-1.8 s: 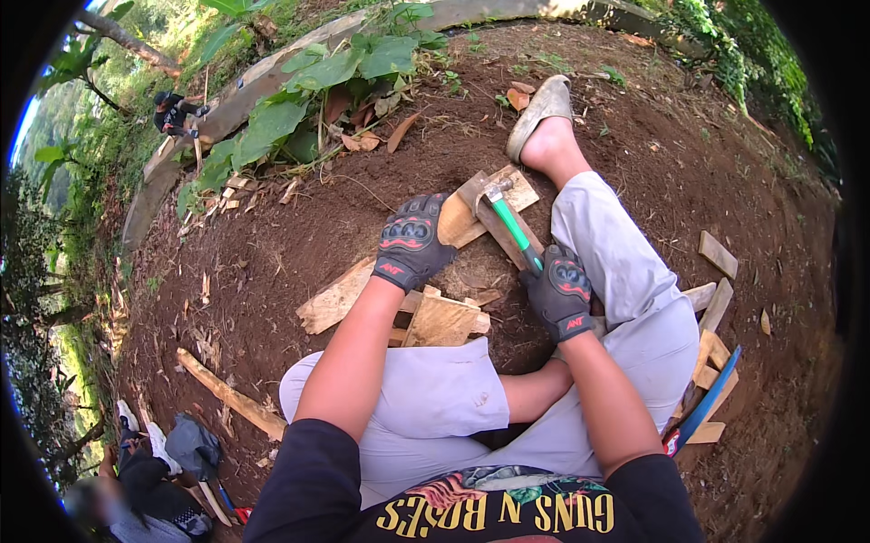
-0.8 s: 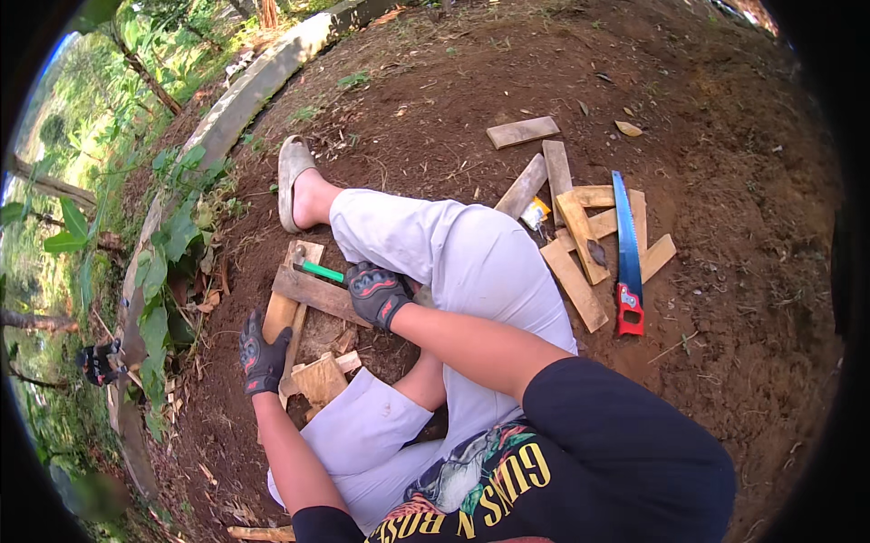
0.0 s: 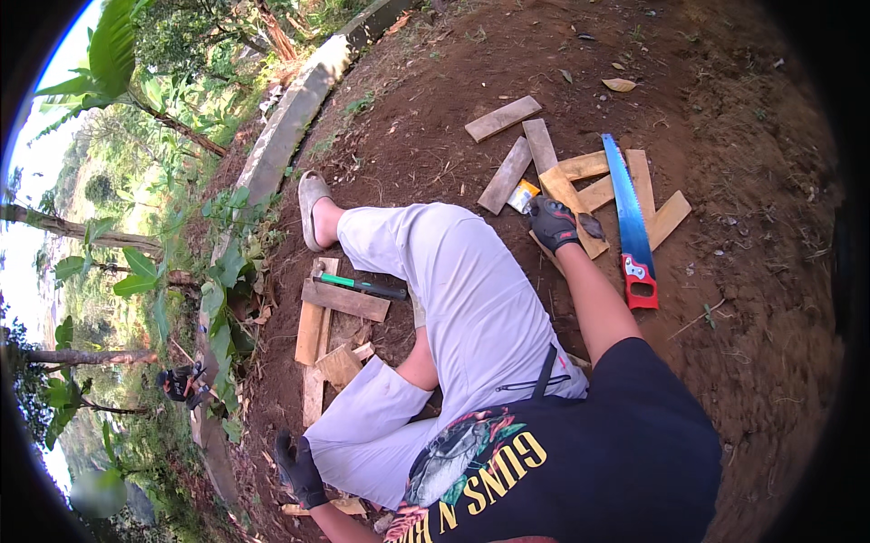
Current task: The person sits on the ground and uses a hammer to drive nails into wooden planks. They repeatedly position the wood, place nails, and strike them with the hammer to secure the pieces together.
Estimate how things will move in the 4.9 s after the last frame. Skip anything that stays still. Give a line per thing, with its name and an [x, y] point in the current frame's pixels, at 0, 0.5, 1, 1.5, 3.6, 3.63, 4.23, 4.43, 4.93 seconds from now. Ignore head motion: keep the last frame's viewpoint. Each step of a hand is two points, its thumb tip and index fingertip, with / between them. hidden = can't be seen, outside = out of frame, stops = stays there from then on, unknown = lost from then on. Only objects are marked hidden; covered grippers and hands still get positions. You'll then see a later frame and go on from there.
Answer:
left hand: [301, 439]/[283, 432] [324, 439]/[306, 429] [327, 443]/[311, 433] [330, 436]/[314, 426] [359, 387]/[347, 373] [351, 381]/[341, 368] [291, 293]/[290, 290] [293, 295]/[296, 294] [303, 298]/[305, 291]
right hand: [535, 209]/[536, 208] [531, 209]/[529, 205] [530, 202]/[535, 205] [532, 203]/[536, 203] [390, 308]/[401, 306] [382, 304]/[394, 302] [360, 285]/[368, 274] [359, 297]/[363, 277] [357, 315]/[356, 288]

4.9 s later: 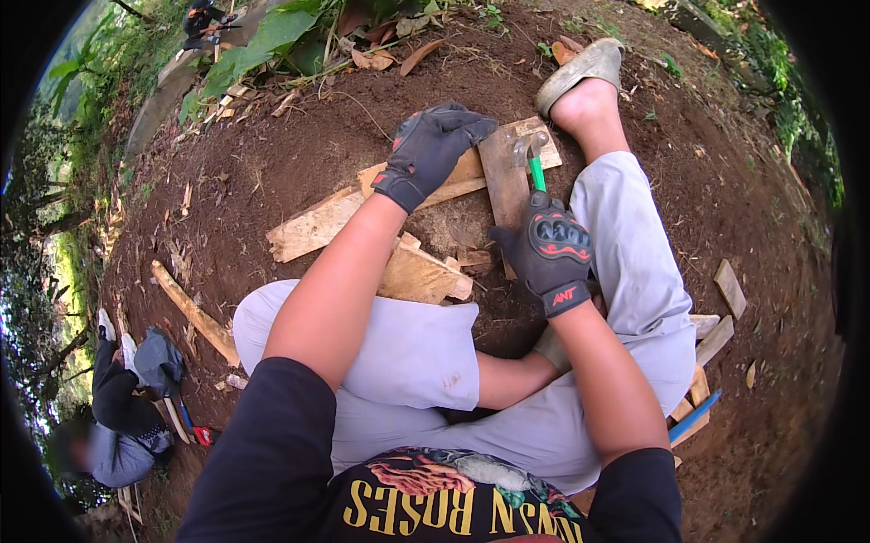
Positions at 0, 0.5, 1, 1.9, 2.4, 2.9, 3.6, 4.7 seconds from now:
left hand: [468, 133]/[474, 123] [483, 150]/[483, 141] [485, 147]/[486, 139] [486, 153]/[488, 151] stops
right hand: [487, 230]/[523, 205] [506, 219]/[539, 206] [514, 221]/[541, 206] [492, 254]/[533, 222] stops

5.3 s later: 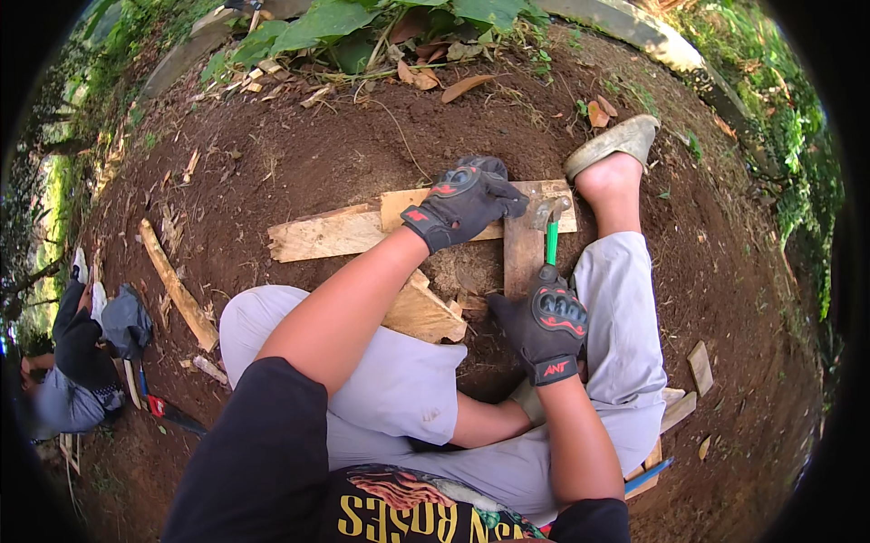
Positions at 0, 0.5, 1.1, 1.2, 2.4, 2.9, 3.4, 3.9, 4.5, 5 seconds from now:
green-handled claw hammer: [552, 244] [551, 242] [557, 250] [548, 246] [551, 251] [549, 254] [553, 262] [557, 256] [543, 255] [603, 296]
left hand: [515, 207]/[514, 201] [517, 205]/[520, 203] [519, 213]/[519, 204] [514, 215]/[512, 207] [518, 216]/[513, 208] [521, 215]/[520, 206] [514, 217]/[514, 209] [516, 223]/[516, 214] [517, 218]/[517, 208] [511, 226]/[530, 203]
right hand: [499, 300]/[542, 280] [500, 297]/[548, 281] [555, 276]/[558, 270] [548, 274]/[553, 269] [545, 290]/[551, 273] [543, 292]/[557, 272] [539, 298]/[551, 271] [543, 294]/[558, 273] [542, 295]/[556, 272] [578, 342]/[585, 317]

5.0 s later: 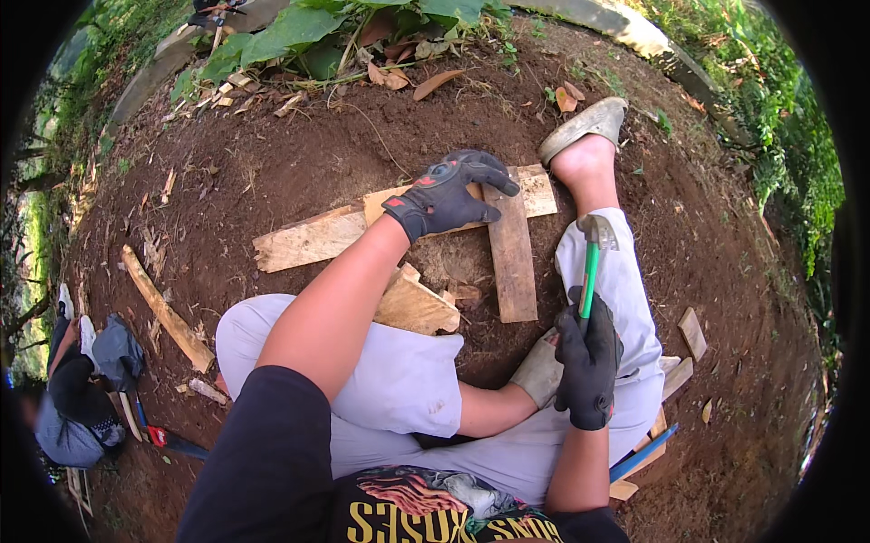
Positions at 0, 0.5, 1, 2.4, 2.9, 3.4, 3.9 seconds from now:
green-handled claw hammer: [590, 271] [555, 247] [523, 241] [522, 236] [559, 229] [642, 249] [521, 232]
left hand: [493, 214]/[509, 190] [501, 208]/[501, 197] [499, 201]/[502, 194] stops
right hand: [572, 318]/[575, 294] [538, 316]/[546, 296] [531, 314]/[545, 292] [536, 306]/[547, 284] [549, 304]/[559, 281] [558, 311]/[567, 285] [534, 300]/[545, 286]

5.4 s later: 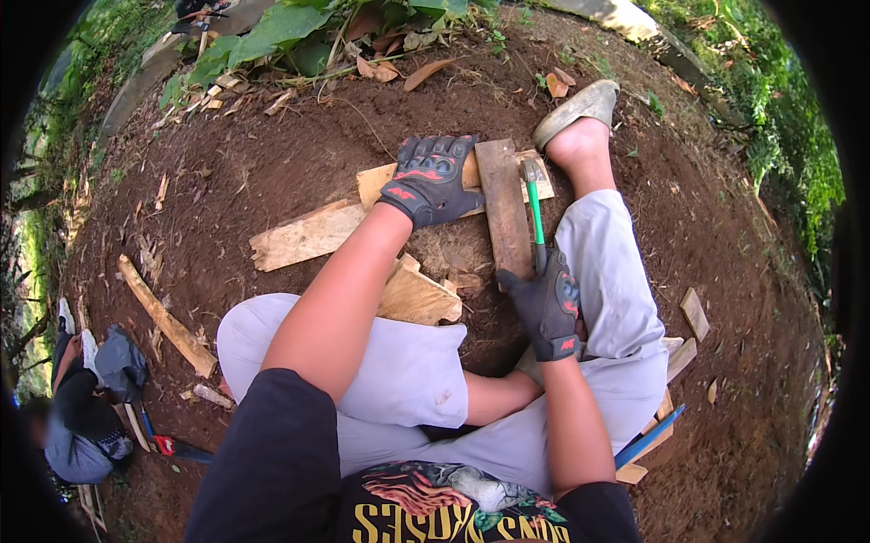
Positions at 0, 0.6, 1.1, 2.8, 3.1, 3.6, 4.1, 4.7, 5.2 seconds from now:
green-handled claw hammer: [536, 213] [546, 201] [547, 182] [523, 196] [567, 190] [524, 202] [596, 172] [626, 199] [605, 189]
left hand: [482, 197]/[468, 139] [494, 212]/[454, 136] [497, 206]/[454, 135] [505, 195]/[471, 137] [504, 193]/[470, 137] [503, 191]/[470, 138] [503, 192]/[470, 138] [504, 191]/[470, 138] [463, 198]/[459, 152]
right hand: [502, 274]/[541, 259] [543, 258]/[555, 255] [550, 261]/[556, 239] [541, 264]/[546, 237] [545, 268]/[552, 244] [541, 269]/[549, 249] [572, 262]/[581, 241] [567, 266]/[573, 248] [584, 248]/[582, 238]

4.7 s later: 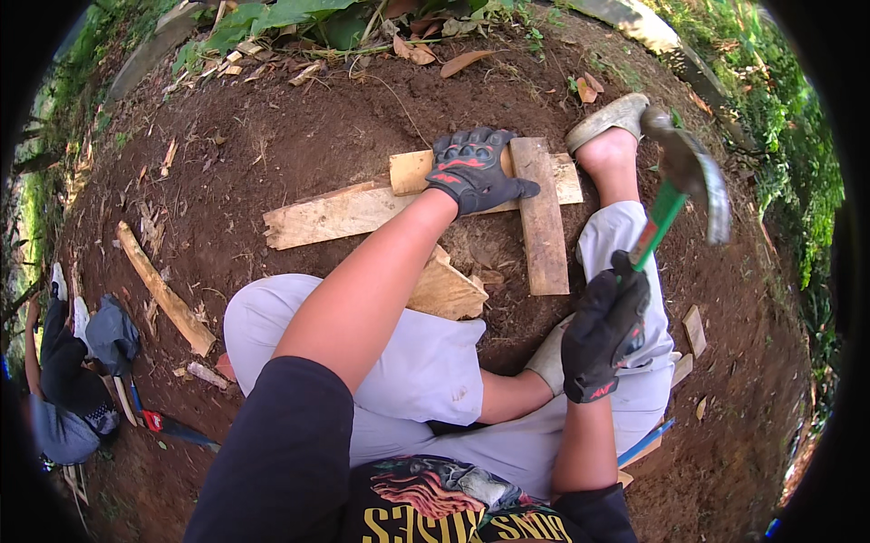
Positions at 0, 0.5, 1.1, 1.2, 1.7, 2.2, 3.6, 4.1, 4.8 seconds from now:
green-handled claw hammer: [661, 217] [637, 203] [599, 202] [594, 202] [580, 212] [570, 203] [557, 199] stops
L-shaped pair of joined wooden planks: [537, 189] [528, 188] [523, 189] [518, 188] [499, 184] [485, 175] [514, 239] [503, 201] [492, 175]
left hand: [537, 191]/[506, 132] [497, 193]/[496, 146] [501, 191]/[499, 151] [494, 187]/[491, 148] [478, 179]/[476, 143] [472, 172]/[470, 138] [485, 266]/[514, 209] [493, 206]/[497, 174] [481, 170]/[480, 151]
right hand: [599, 275]/[604, 258] [612, 258]/[609, 248] [580, 257]/[587, 251] [579, 254]/[586, 249] [572, 260]/[578, 255] [562, 257]/[569, 250] stops

